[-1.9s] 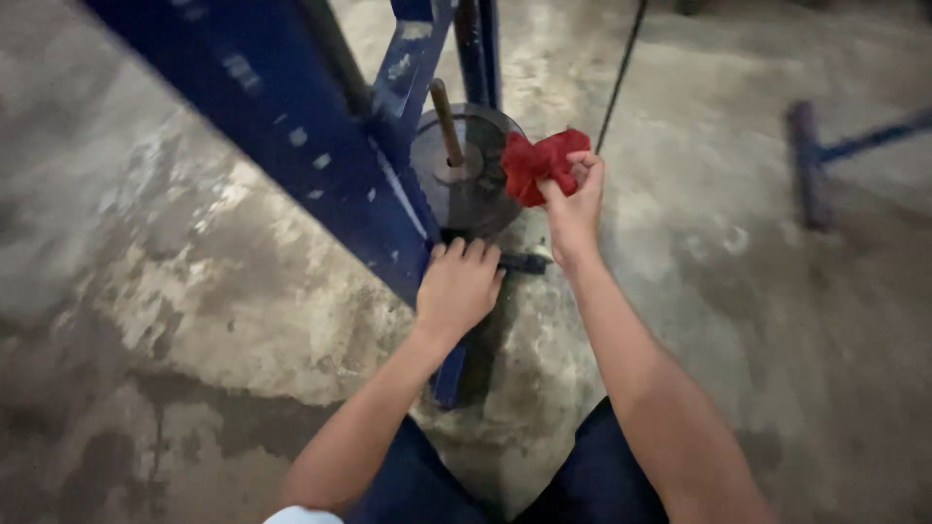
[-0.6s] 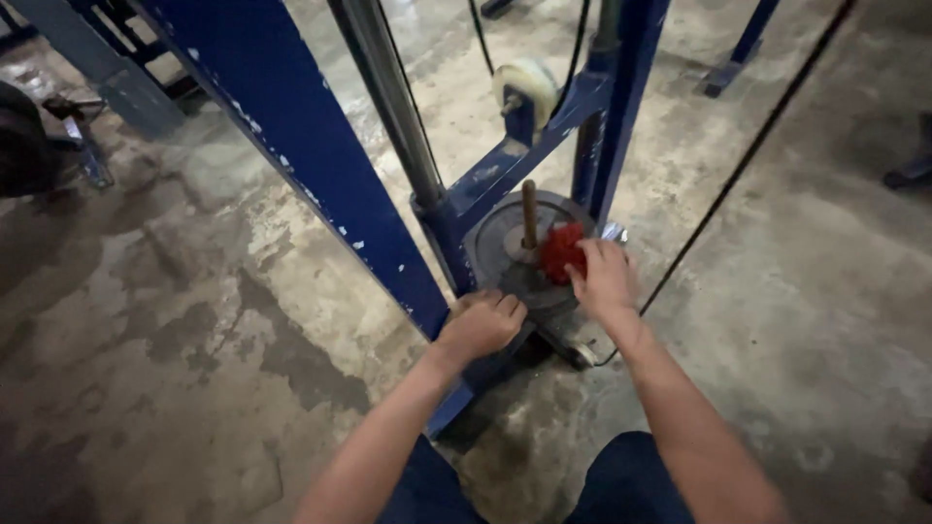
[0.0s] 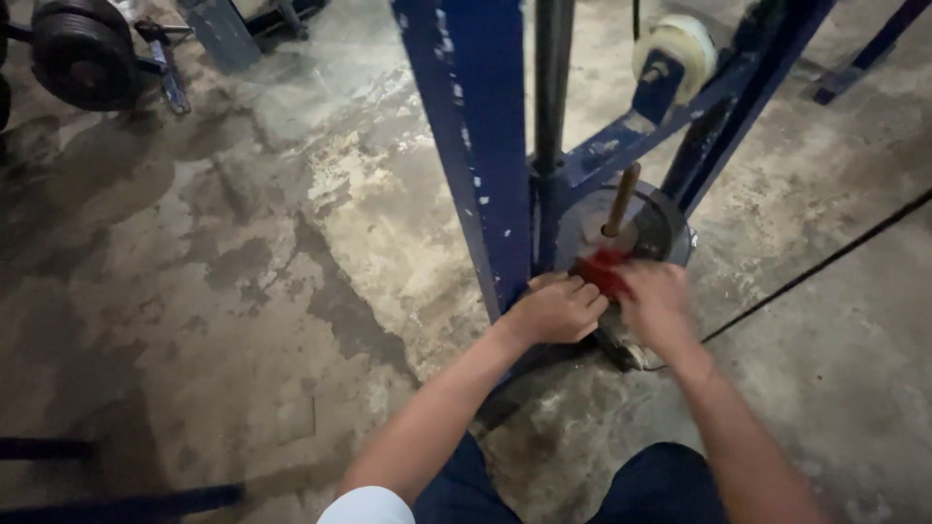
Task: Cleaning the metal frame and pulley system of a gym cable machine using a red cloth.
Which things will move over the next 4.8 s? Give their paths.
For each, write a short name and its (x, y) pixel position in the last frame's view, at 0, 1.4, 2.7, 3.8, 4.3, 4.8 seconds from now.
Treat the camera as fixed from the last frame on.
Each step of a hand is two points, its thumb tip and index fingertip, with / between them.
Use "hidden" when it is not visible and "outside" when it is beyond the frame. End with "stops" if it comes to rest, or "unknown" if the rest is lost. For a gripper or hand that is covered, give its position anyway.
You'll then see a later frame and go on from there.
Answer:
red cloth: (603, 271) (633, 233) (641, 200) (607, 290) (557, 313) (463, 328)
left hand: (594, 324)/(593, 305) (576, 311)/(570, 304) (579, 320)/(575, 308) (581, 314)/(579, 306) (569, 341)/(560, 307) (453, 330)/(434, 299)
right hand: (613, 292)/(601, 272) (635, 264)/(627, 250) (606, 232)/(611, 198) (605, 328)/(598, 301) (592, 329)/(589, 313) (488, 297)/(506, 260)

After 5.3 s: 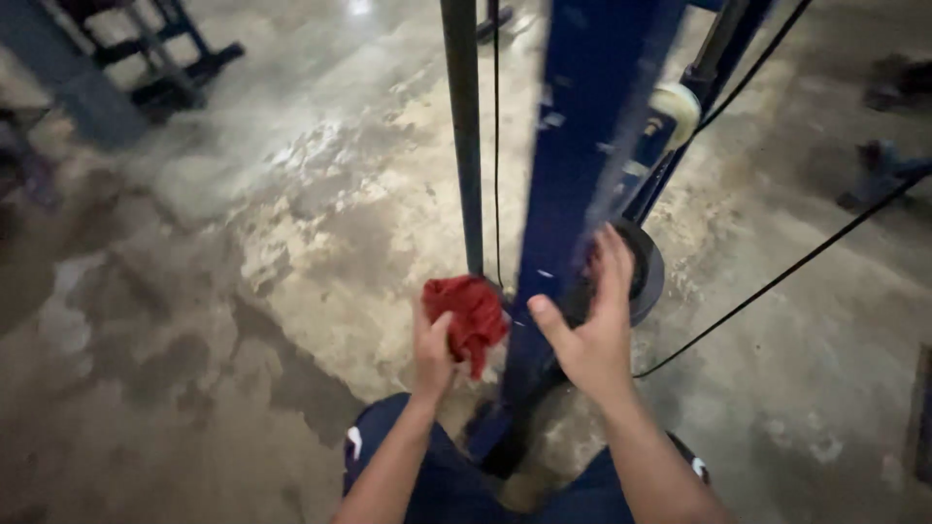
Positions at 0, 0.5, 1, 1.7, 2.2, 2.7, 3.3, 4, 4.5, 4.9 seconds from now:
red cloth: (469, 314) (487, 297) (511, 284) (474, 246) (509, 264) (525, 250) (524, 261) (504, 239) (503, 273) (566, 252)
left hand: (444, 320)/(436, 293) (477, 304)/(478, 281) (495, 295)/(501, 278) (481, 265)/(485, 252) (524, 305)/(534, 289) (548, 279)/(546, 252) (535, 288)/(540, 278) (531, 265)/(525, 241) (539, 290)/(524, 259) (563, 263)/(573, 245)
right hand: (542, 297)/(607, 230) (529, 276)/(572, 253) (489, 295)/(540, 266) (414, 334)/(408, 305) (429, 341)/(431, 306) (422, 333)/(424, 299) (428, 342)/(447, 296) (410, 356)/(407, 333) (428, 324)/(461, 288) (429, 318)/(458, 285)

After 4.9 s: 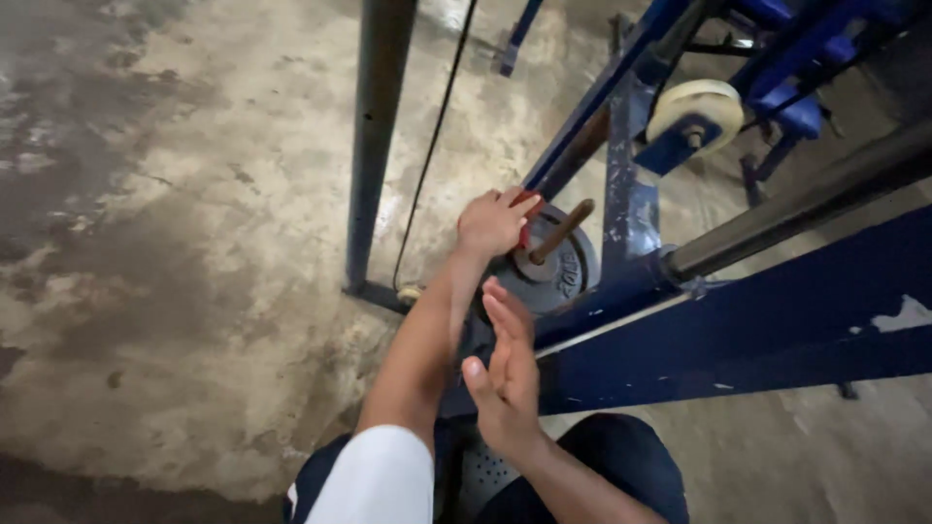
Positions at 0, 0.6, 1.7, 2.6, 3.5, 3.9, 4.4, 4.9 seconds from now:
red cloth: (524, 210) (470, 244) hidden hidden hidden hidden hidden outside
left hand: (524, 224)/(531, 201) (507, 253)/(480, 217) unknown
right hand: (472, 359)/(490, 297) (478, 376)/(494, 319) unknown

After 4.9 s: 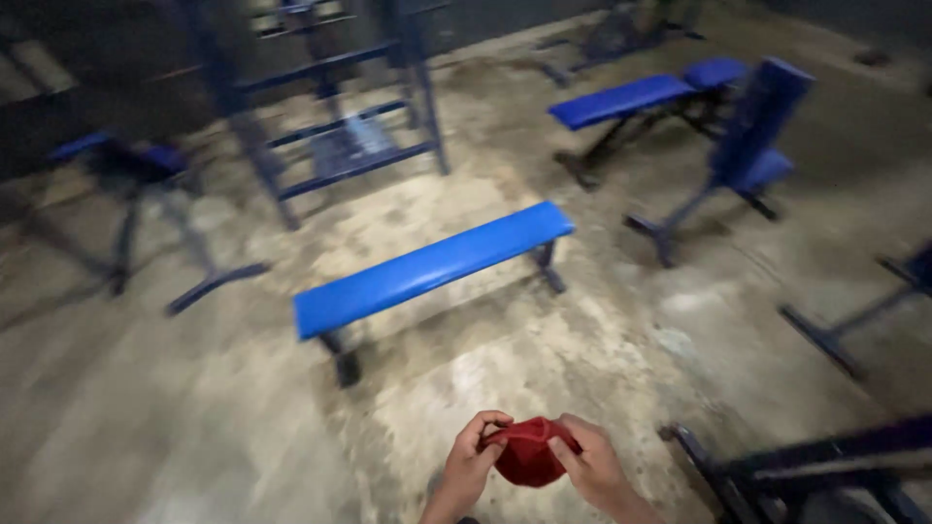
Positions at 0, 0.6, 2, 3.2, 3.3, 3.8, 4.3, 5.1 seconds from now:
red cloth: (530, 450) (579, 291) outside outside outside outside outside outside
left hand: (502, 442)/(508, 425) (566, 277)/(574, 276) outside outside outside outside outside outside
right hand: (548, 435)/(545, 436) (596, 301)/(600, 295) outside outside outside outside outside outside

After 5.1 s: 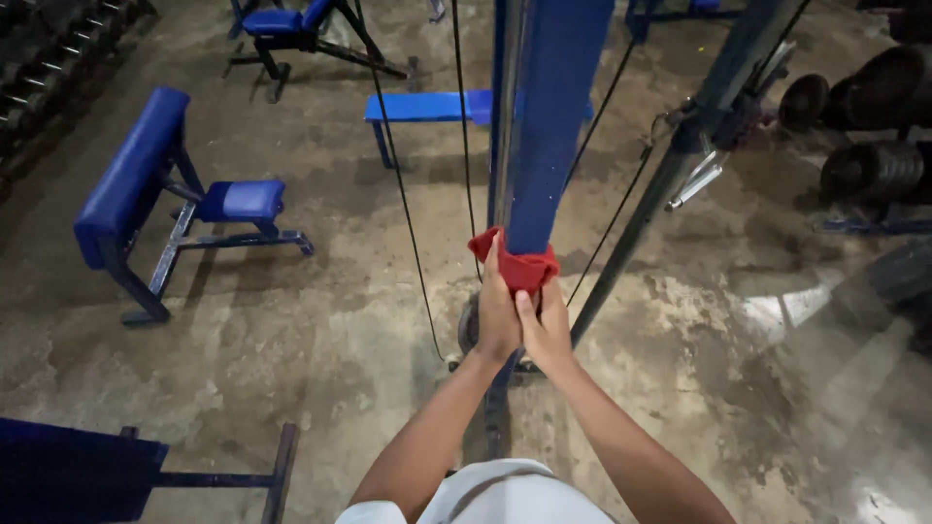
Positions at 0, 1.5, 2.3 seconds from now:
red cloth: (518, 263) (510, 320) (507, 333)
left hand: (538, 276)/(497, 227) (528, 322)/(502, 293) (522, 334)/(497, 310)
right hand: (523, 286)/(533, 253) (509, 326)/(521, 302) (501, 336)/(516, 316)

